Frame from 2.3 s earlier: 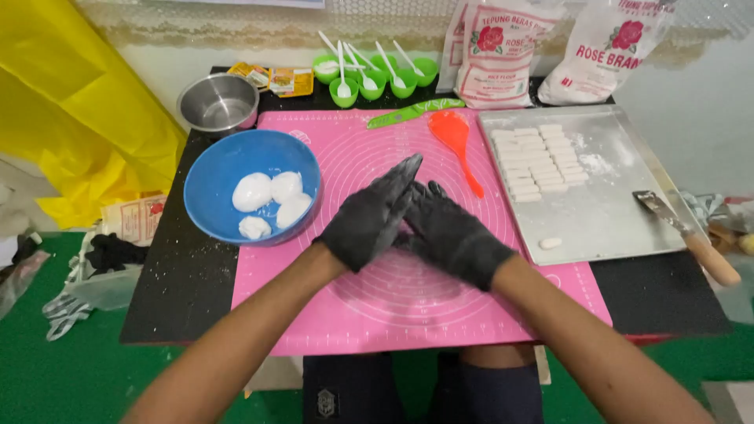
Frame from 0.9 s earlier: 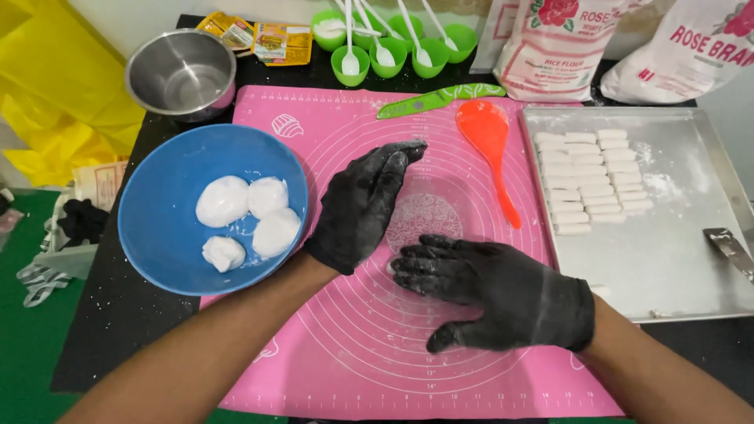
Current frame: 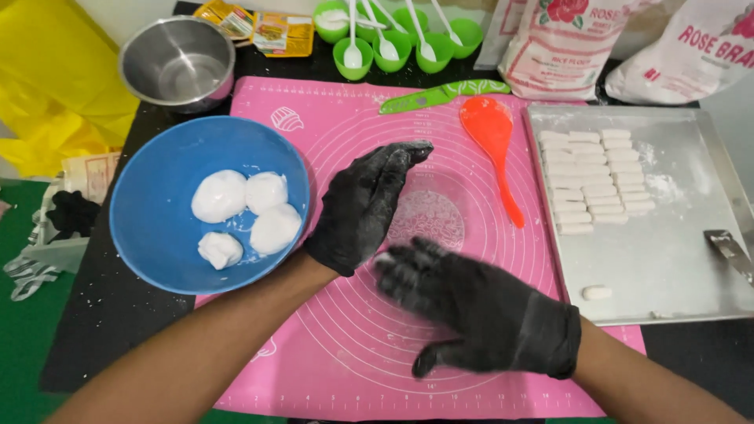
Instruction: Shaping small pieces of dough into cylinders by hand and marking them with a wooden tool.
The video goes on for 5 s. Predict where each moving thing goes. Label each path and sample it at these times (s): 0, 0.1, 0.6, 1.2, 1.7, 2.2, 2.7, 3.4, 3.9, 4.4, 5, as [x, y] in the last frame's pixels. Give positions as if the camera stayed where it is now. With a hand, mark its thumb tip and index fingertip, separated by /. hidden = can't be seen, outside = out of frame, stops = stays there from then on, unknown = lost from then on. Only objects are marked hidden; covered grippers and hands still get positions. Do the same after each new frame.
white dough roll: [384, 258] [383, 258] [413, 277] [409, 362] [409, 359] [410, 357] [411, 355] [396, 284] [404, 292] [412, 300] [412, 300]
left hand: [399, 164]/[426, 150] [398, 161]/[428, 150] [418, 196]/[427, 172] [396, 410]/[406, 360] [399, 307]/[397, 252] [392, 318]/[389, 277] outside/[405, 370] [388, 326]/[388, 275] [389, 208]/[388, 158] [396, 383]/[402, 327] [390, 265]/[391, 219]
right hand: [416, 376]/[379, 278] [414, 371]/[377, 276] [430, 293]/[427, 237] [425, 402]/[418, 349] [421, 301]/[402, 253] [411, 313]/[399, 257] outside/[411, 349] [393, 332]/[401, 260] [399, 198]/[404, 160] [402, 377]/[409, 314] [395, 273]/[394, 214]

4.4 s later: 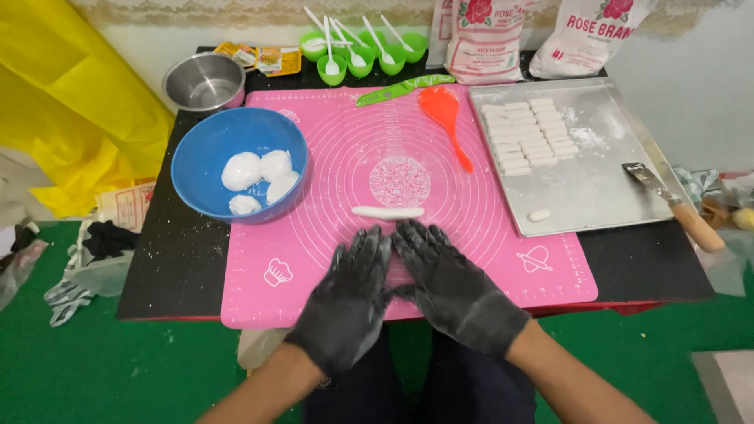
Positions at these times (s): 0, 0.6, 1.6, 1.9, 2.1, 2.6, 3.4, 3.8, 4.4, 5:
white dough roll: [388, 212] [388, 212] [388, 212] [391, 184] [391, 187] [391, 197] hidden hidden [395, 174] [396, 186]
left hand: [390, 290]/[388, 242] [380, 220]/[377, 185] [397, 287]/[397, 240] [390, 204]/[387, 165] [394, 219]/[388, 177] [387, 233]/[384, 190] [388, 217]/[388, 171] [399, 251]/[393, 203] [394, 197]/[388, 156] [387, 223]/[389, 179]
right hand: [396, 291]/[395, 240] [383, 220]/[378, 176] [411, 284]/[405, 239] [389, 197]/[391, 167] [388, 213]/[388, 175] [388, 230]/[392, 186] [391, 208]/[396, 170] [410, 250]/[397, 204] [399, 195]/[398, 159] [384, 216]/[391, 174]

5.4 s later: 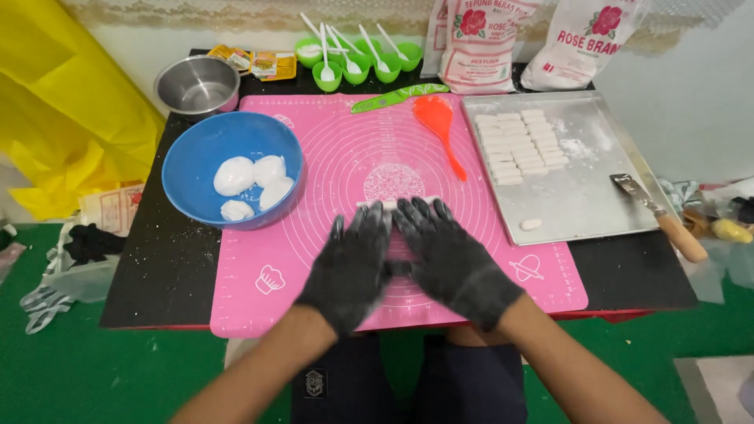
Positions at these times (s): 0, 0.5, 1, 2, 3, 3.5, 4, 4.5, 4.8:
white dough roll: [394, 204] [390, 181] [390, 181] [390, 179] [392, 194] [393, 203] [398, 215] [390, 184] [391, 195]
left hand: [394, 267]/[389, 219] [390, 205]/[382, 171] [393, 239]/[387, 197] [387, 200]/[382, 166] [392, 220]/[382, 181] [394, 221]/[386, 182] [397, 254]/[390, 210] [389, 197]/[382, 164] [388, 227]/[384, 187]
right hand: [400, 273]/[394, 219] [387, 204]/[388, 166] [393, 239]/[390, 193] [398, 204]/[396, 168] [386, 229]/[390, 184] [385, 228]/[389, 181] [392, 265]/[399, 209] [389, 199]/[389, 159] [393, 231]/[391, 183]

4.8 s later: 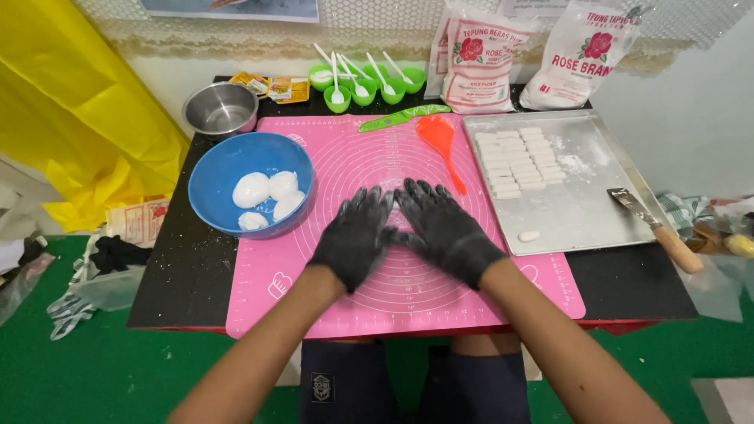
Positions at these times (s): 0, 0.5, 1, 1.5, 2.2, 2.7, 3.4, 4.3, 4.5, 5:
white dough roll: [395, 207] [397, 215] [398, 234] [399, 252] [393, 233] [397, 210] [391, 187] [400, 178] stops
left hand: [392, 238]/[389, 200] [396, 237]/[388, 203] [398, 259]/[388, 219] [401, 311]/[400, 265] [400, 287]/[395, 246] [394, 235]/[385, 196] [380, 211]/[383, 170] [391, 196]/[384, 164] [384, 167]/[386, 149] [380, 159]/[384, 136]
right hand: [397, 241]/[396, 196] [395, 241]/[399, 199] [402, 273]/[402, 221] [413, 318]/[408, 259] [402, 301]/[406, 242] [394, 240]/[399, 193] [387, 210]/[391, 168] [393, 198]/[399, 153] [438, 151]/[440, 123] [484, 149]/[488, 142]

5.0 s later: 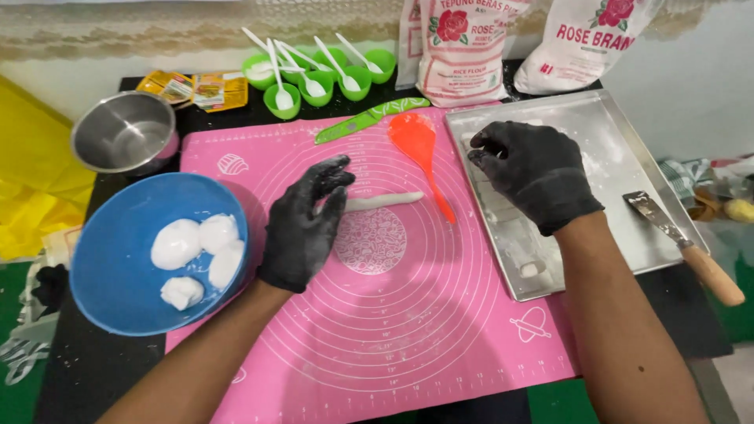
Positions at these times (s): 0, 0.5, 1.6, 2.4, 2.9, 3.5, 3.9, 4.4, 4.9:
metal scraper with wooden handle: [686, 245] [686, 245] [669, 222] [379, 173] [384, 137] [441, 117] [439, 126] [435, 129] [434, 131]
left hand: [344, 190]/[346, 160] [334, 188]/[333, 155] [326, 189]/[332, 160] [361, 189]/[356, 183] [347, 181]/[337, 173] [365, 195]/[359, 180] [360, 195]/[357, 179] stops
right hand: [477, 159]/[481, 147] [454, 172]/[453, 162] [674, 241]/[671, 224] [390, 178]/[378, 153] [380, 169]/[403, 136] [430, 131]/[434, 123] [429, 139]/[432, 137] [425, 145]/[431, 144] [421, 146]/[426, 148]

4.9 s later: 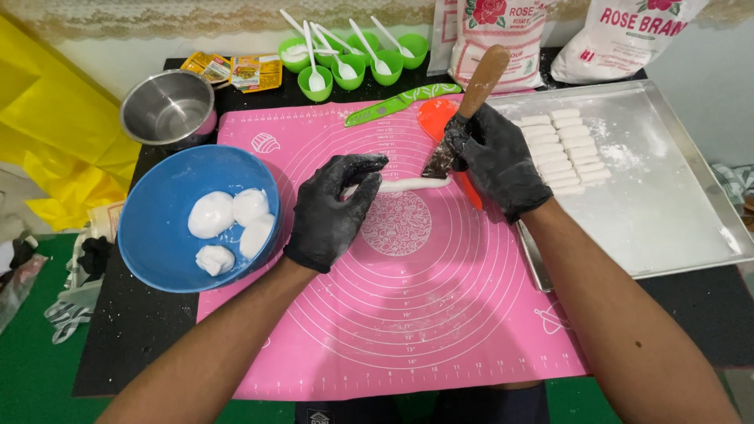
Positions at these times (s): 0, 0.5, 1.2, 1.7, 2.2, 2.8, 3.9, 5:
metal scraper with wooden handle: [462, 115] [441, 125] [428, 134] [429, 133] [430, 136] [429, 138] [409, 154] [398, 164]
right hand: [447, 132]/[453, 134] [442, 147]/[443, 133] [433, 155]/[437, 141] [438, 155]/[442, 123] [442, 162]/[441, 139] [443, 161]/[440, 140] [423, 160]/[428, 150] [416, 169]/[417, 167]

